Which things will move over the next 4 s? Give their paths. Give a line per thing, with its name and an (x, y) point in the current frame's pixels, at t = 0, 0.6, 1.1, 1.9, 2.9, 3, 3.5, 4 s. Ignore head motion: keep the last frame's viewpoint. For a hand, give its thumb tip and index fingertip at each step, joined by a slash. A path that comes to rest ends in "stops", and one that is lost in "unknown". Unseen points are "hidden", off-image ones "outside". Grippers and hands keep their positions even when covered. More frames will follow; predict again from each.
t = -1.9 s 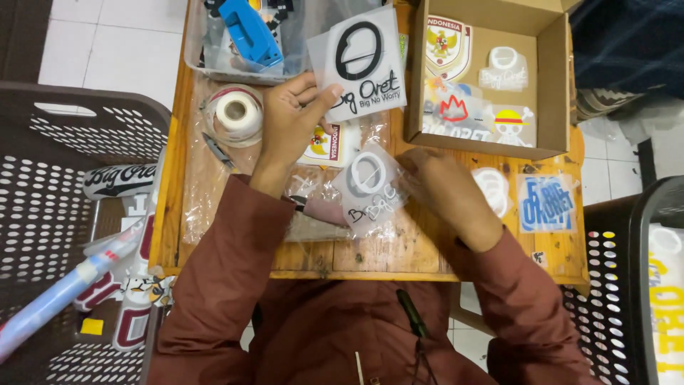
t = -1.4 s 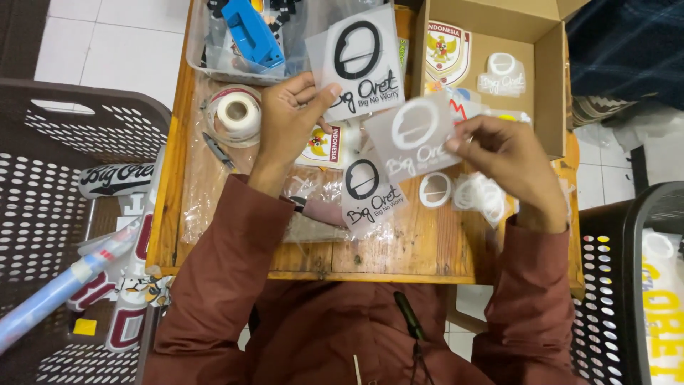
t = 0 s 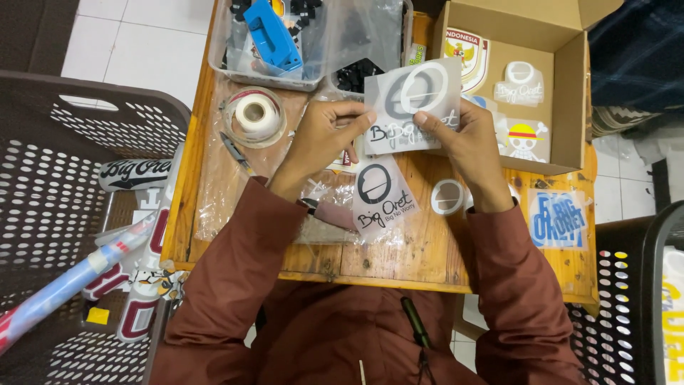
left hand: (370, 116)/(378, 111) (383, 124)/(391, 115) (384, 127)/(392, 115) (378, 114)/(383, 105) (383, 125)/(383, 122) (383, 124)/(383, 122) (381, 126)/(381, 124) (384, 129)/(383, 128)
right hand: (410, 115)/(418, 111) (410, 118)/(425, 94) (405, 123)/(426, 92) (420, 113)/(426, 107) (422, 114)/(423, 107) (421, 114)/(422, 108) (421, 116)/(421, 110) (419, 120)/(421, 114)

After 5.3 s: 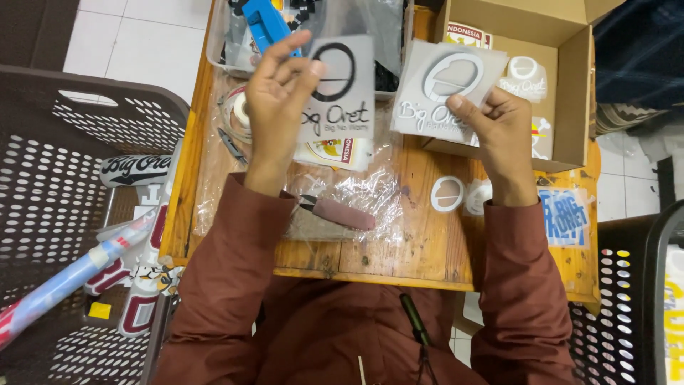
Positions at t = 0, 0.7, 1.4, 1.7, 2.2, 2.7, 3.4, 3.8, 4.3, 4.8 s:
white Big Oret sticker sheet: (449, 91) (412, 117) (413, 108) (417, 108) (415, 107) (412, 109) (422, 104) stops
black Big Oret sticker sheet: (333, 86) (380, 99) hidden hidden hidden hidden hidden hidden hidden hidden
left hand: (324, 71)/(306, 43) (363, 105)/(376, 78) (365, 107)/(375, 91) (370, 115)/(379, 105) (375, 117)/(381, 106) (376, 123)/(382, 108) (370, 120)/(381, 99) stops
right hand: (449, 100)/(449, 89) (412, 119)/(415, 107) (418, 118)/(422, 107) (420, 116)/(424, 105) (417, 116)/(422, 105) (414, 117)/(423, 100) (427, 112)/(433, 101) (425, 113)/(431, 100) (427, 111)/(434, 99) (423, 113)/(428, 100)

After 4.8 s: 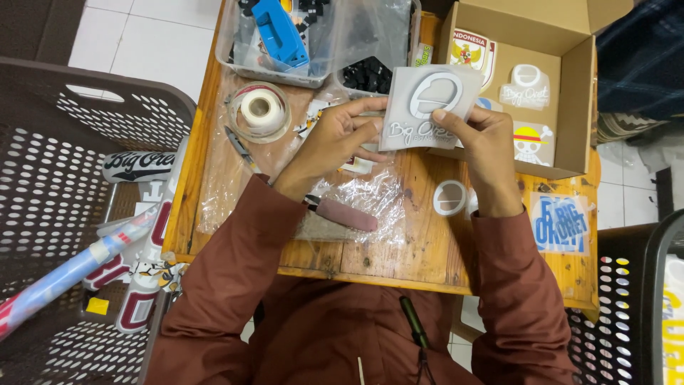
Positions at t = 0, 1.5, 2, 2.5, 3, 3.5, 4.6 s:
white Big Oret sticker sheet: (431, 107) (417, 109) (416, 113) (410, 97) (413, 100) (380, 111) (192, 9)
blue hole punch: (280, 33) (280, 33) (280, 33) (280, 33) (280, 33) (280, 33) outside
left hand: (379, 126)/(393, 101) (383, 132)/(390, 110) (384, 134)/(390, 121) (383, 123)/(387, 111) (386, 126)/(390, 116) (362, 135)/(363, 123) (212, 46)/(211, 40)
right hand: (429, 116)/(434, 104) (416, 123)/(420, 116) (421, 122)/(423, 114) (415, 156)/(423, 111) (415, 141)/(418, 138) (393, 134)/(394, 137) outside

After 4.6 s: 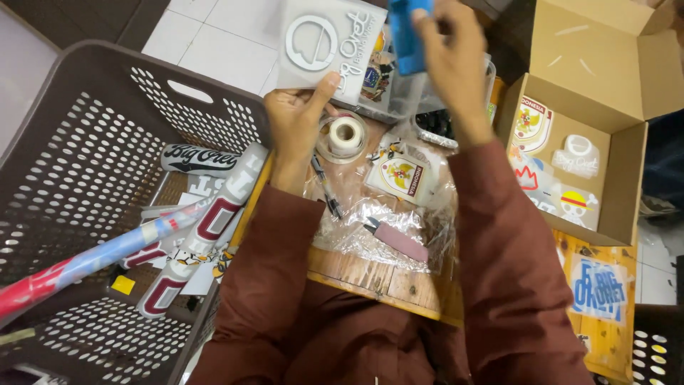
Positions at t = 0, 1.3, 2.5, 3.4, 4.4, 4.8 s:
white Big Oret sticker sheet: (329, 48) (515, 142) (516, 187) (513, 189) (505, 135) (506, 138)
blue hole punch: (408, 32) (498, 188) (518, 209) (513, 217) (486, 207) (487, 206)
left hand: (337, 79)/(334, 73) (496, 147)/(496, 140) (512, 186)/(510, 160) (506, 185)/(504, 165) (485, 159)/(480, 155) (485, 162)/(481, 158)
right hand: (419, 18)/(427, 31) (506, 197)/(528, 156) (497, 210)/(553, 185) (497, 214)/(538, 184) (515, 178)/(493, 189) (513, 174)/(495, 189)

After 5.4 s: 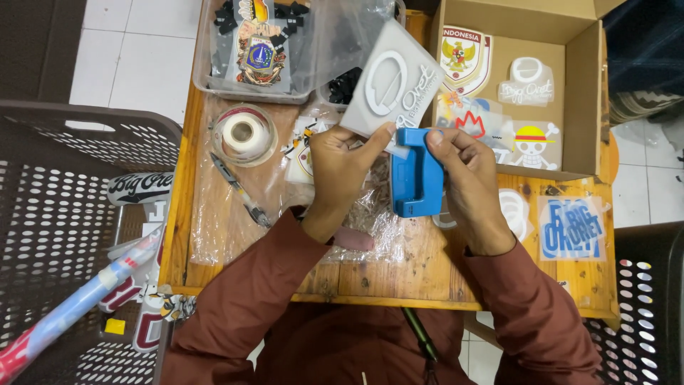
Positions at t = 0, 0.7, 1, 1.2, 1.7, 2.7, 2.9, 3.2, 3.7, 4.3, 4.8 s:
white Big Oret sticker sheet: (393, 88) (382, 91) (383, 96) (385, 107) (397, 82) (395, 91) (388, 85) (370, 77) (260, 35) (229, 64) (136, 195)
blue hole punch: (417, 172) (414, 171) (414, 176) (417, 176) (422, 169) (419, 168) (418, 170) (415, 188) (392, 195) (356, 163) (306, 150)
left hand: (393, 127)/(385, 121) (422, 147)/(411, 119) (427, 164)/(414, 126) (429, 158)/(416, 124) (401, 126)/(397, 119) (398, 133)/(381, 114) (392, 131)/(374, 108) (384, 115)/(364, 108) (290, 74)/(271, 49) (260, 111)/(238, 79) (183, 217)/(142, 177)
right hand: (432, 132)/(424, 140) (426, 145)/(430, 130) (432, 155)/(438, 140) (438, 154)/(445, 140) (440, 144)/(446, 134) (429, 152)/(437, 125) (422, 154)/(435, 123) (405, 172)/(416, 138) (376, 174)/(374, 147) (335, 134)/(335, 134) (303, 113)/(322, 129)

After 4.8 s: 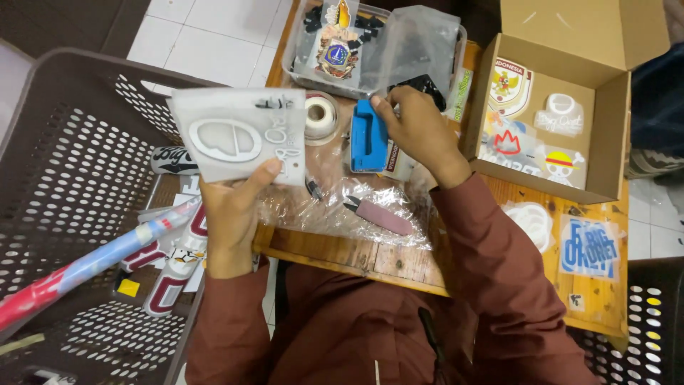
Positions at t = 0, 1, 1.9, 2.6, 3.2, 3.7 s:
white Big Oret sticker sheet: (244, 136) (260, 151) (433, 169) (452, 199) (425, 200) (423, 198)
blue hole punch: (369, 136) (347, 32) (352, 59) stops
left hand: (278, 162)/(249, 123) (281, 173)/(263, 145) (431, 206)/(424, 192) (422, 227)/(415, 191) (380, 241)/(395, 231) (428, 248)/(428, 233)
right hand: (378, 101)/(389, 118) outside/(370, 16) (458, 175)/(452, 163) (471, 206)/(467, 203) (444, 197)/(450, 194) (441, 198)/(447, 181)

